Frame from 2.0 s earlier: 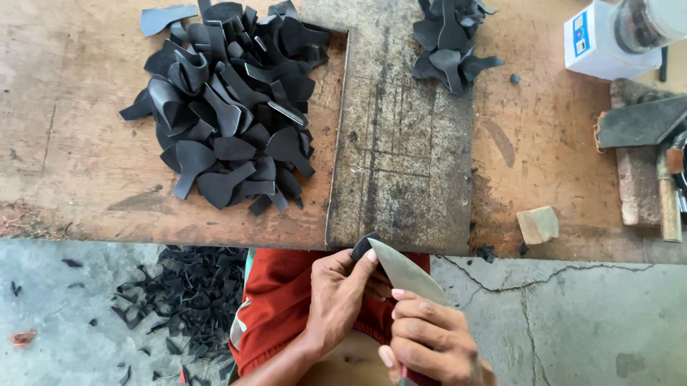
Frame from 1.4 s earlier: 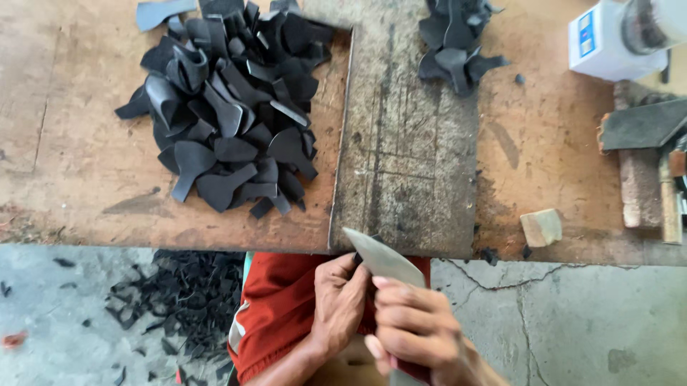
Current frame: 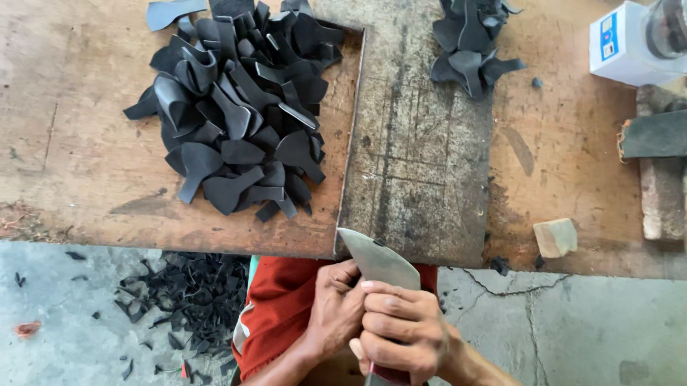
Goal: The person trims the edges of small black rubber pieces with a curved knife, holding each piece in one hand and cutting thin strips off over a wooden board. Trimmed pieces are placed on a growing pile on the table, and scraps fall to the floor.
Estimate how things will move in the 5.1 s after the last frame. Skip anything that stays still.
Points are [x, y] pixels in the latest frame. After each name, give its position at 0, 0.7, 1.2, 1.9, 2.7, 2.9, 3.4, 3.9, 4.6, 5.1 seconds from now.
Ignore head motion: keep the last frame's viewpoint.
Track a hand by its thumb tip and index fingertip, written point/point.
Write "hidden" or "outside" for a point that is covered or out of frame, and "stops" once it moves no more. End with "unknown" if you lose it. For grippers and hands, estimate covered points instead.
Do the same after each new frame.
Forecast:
curved knife with red handle: [381, 263] [390, 233] [384, 228] [384, 232] [347, 194] [370, 195] [446, 218] [503, 206] [449, 191] [452, 194]
black rubber piece: hidden [350, 229] [348, 226] [343, 224] [332, 232] [338, 221] [375, 156] [400, 39] stops
black rubber piece: [298, 116] [298, 116] [298, 116] [298, 116] [298, 116] [298, 116] [298, 116] [298, 116] [273, 93] [343, 134]
left hand: [370, 264]/[379, 274] [363, 230]/[370, 254] [360, 227]/[368, 250] [357, 232]/[364, 260] [352, 234]/[360, 250] [348, 232]/[347, 258] [403, 166]/[380, 202] [422, 247]/[410, 178] [251, 75]/[264, 56] [346, 118]/[347, 95]
right hand: [347, 337]/[366, 329] [367, 306]/[387, 312] [360, 304]/[377, 309] [364, 302]/[378, 309] [314, 286]/[333, 273] [335, 275]/[356, 269] [423, 276]/[436, 283] [486, 276]/[496, 275] [434, 252]/[441, 255] [427, 263]/[440, 264]

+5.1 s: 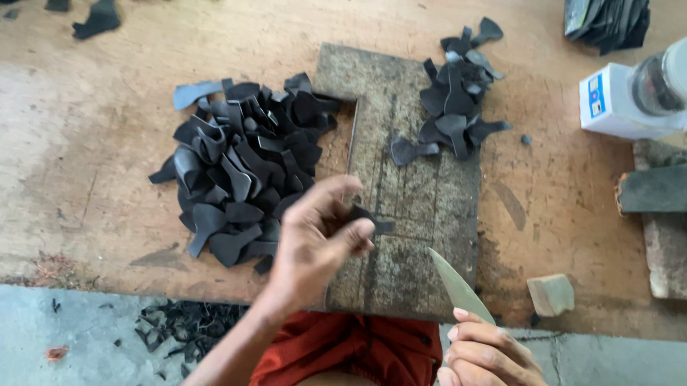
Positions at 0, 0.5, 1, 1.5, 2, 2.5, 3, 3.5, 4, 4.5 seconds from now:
curved knife with red handle: [462, 289] [407, 321] [402, 335] [409, 347] [373, 320] [375, 320] [382, 320] [394, 326] [412, 334] [371, 308]
black rubber piece: [363, 221] [355, 307] [360, 315] [371, 306] [377, 297] [379, 296] [378, 295] [374, 296] [375, 302] [375, 291]
left hand: [364, 222]/[365, 203] [372, 301]/[359, 298] [373, 311]/[382, 322] [376, 309]/[386, 320] [375, 319]/[385, 323] [375, 322]/[384, 328] [375, 317]/[384, 328] [375, 318]/[383, 330] [374, 315]/[385, 327] [375, 326]/[385, 328]
right hand: [439, 356]/[451, 359] outside outside outside outside outside outside outside outside outside/[345, 380]

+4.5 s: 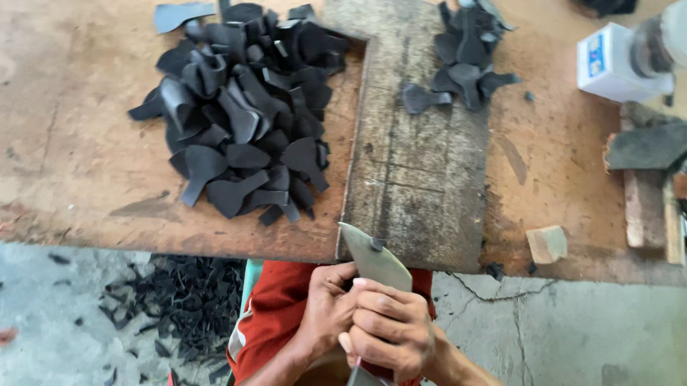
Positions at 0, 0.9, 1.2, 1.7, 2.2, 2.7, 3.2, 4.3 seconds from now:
curved knife with red handle: [377, 261] [415, 276] [456, 279] [404, 287] [407, 289] [390, 276] [401, 281] [441, 273]
black rubber piece: [376, 247] [368, 272] [356, 257] [350, 257] [356, 258] [350, 261] [350, 261] [357, 261]
left hand: [373, 282]/[383, 283] [368, 279]/[372, 284] [358, 265]/[358, 273] [358, 265]/[358, 285] [368, 261]/[382, 282] [370, 268]/[374, 290] [370, 268]/[378, 288] [365, 266]/[375, 285]
right hand: [336, 344]/[353, 330] [388, 343]/[404, 348] [423, 345]/[437, 350] [370, 353]/[388, 360] [378, 357]/[396, 362] [361, 347]/[380, 352] [376, 353]/[392, 357] [417, 343]/[430, 345]

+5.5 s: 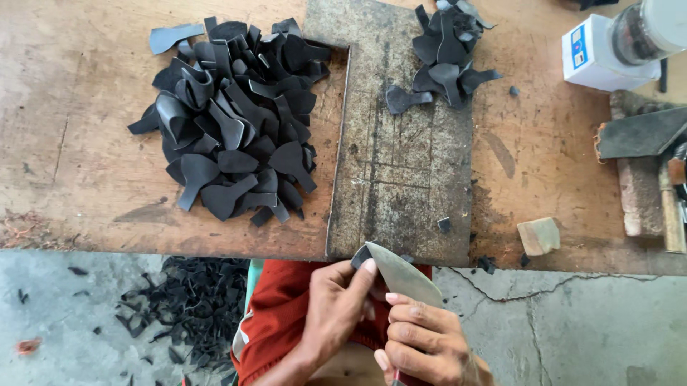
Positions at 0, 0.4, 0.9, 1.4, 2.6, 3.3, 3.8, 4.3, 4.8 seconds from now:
curved knife with red handle: [405, 277] [412, 284] [401, 276] [390, 272] [395, 265] [437, 269] [517, 280] [579, 299] [574, 280]
black rubber piece: [362, 256] [368, 254] [368, 257] [364, 262] [364, 264] [391, 185] [409, 140] stops
left hand: [374, 267]/[383, 292] [375, 261]/[387, 283] [372, 266]/[381, 287] [376, 271]/[382, 285] [372, 269]/[377, 290] [389, 199]/[390, 209] [440, 273]/[433, 218] [478, 306]/[495, 271] [469, 316]/[483, 272]
right hand: [377, 342]/[390, 346] [383, 350]/[398, 355] [375, 343]/[393, 349] [362, 343]/[378, 340] [362, 338]/[384, 334] [411, 335]/[428, 338] [509, 344]/[512, 341] [551, 337]/[559, 342] [543, 321]/[549, 322]

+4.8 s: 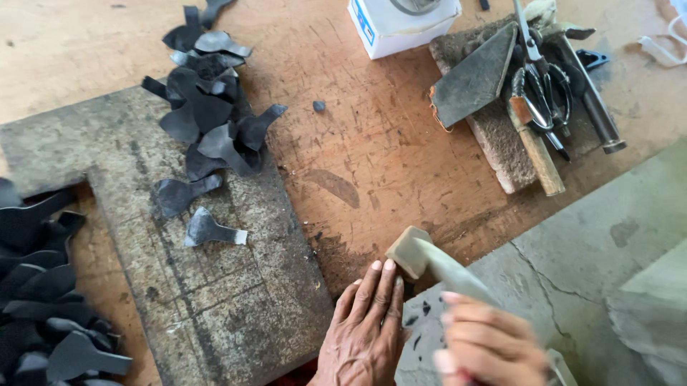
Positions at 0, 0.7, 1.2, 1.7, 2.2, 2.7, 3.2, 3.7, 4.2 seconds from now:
curved knife with red handle: [456, 277] [468, 287] [436, 250] [438, 252] [428, 235] [450, 288] [453, 282] [478, 297] [459, 201]
left hand: [399, 332]/[392, 282] [414, 283]/[392, 248] [394, 300]/[368, 251] [381, 299]/[374, 262] [375, 289]/[371, 263] [374, 320]/[385, 283] stops
right hand: [439, 342]/[444, 342] [564, 278]/[541, 286] [515, 235]/[499, 239] [521, 238]/[504, 243] [516, 227]/[499, 233] [437, 352]/[451, 347] [456, 349]/[461, 348] [547, 285]/[536, 272] [507, 228]/[519, 228]

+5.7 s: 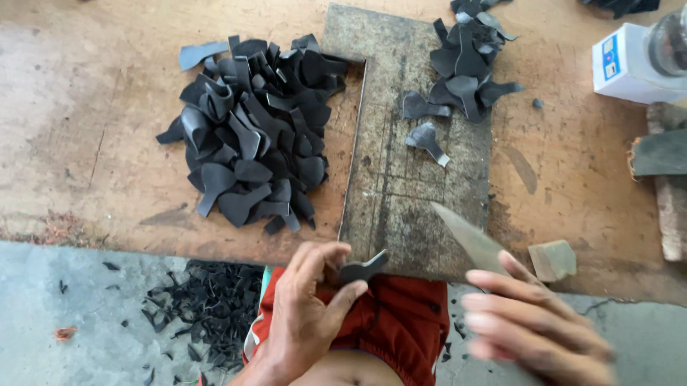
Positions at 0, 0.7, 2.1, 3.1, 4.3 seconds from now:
curved knife with red handle: [474, 244] [413, 292] [388, 280] [375, 268] [373, 278]
black rubber piece: [361, 269] [374, 270] [388, 254] [389, 254] [383, 258]
left hand: [356, 287]/[343, 256] [380, 276]/[390, 285] [379, 270]/[392, 282] [376, 278]/[386, 281] [373, 285]/[385, 289]
right hand: [474, 342]/[485, 316] [369, 369]/[386, 357] [368, 357]/[385, 353] [356, 347]/[374, 344] [352, 351]/[366, 350]

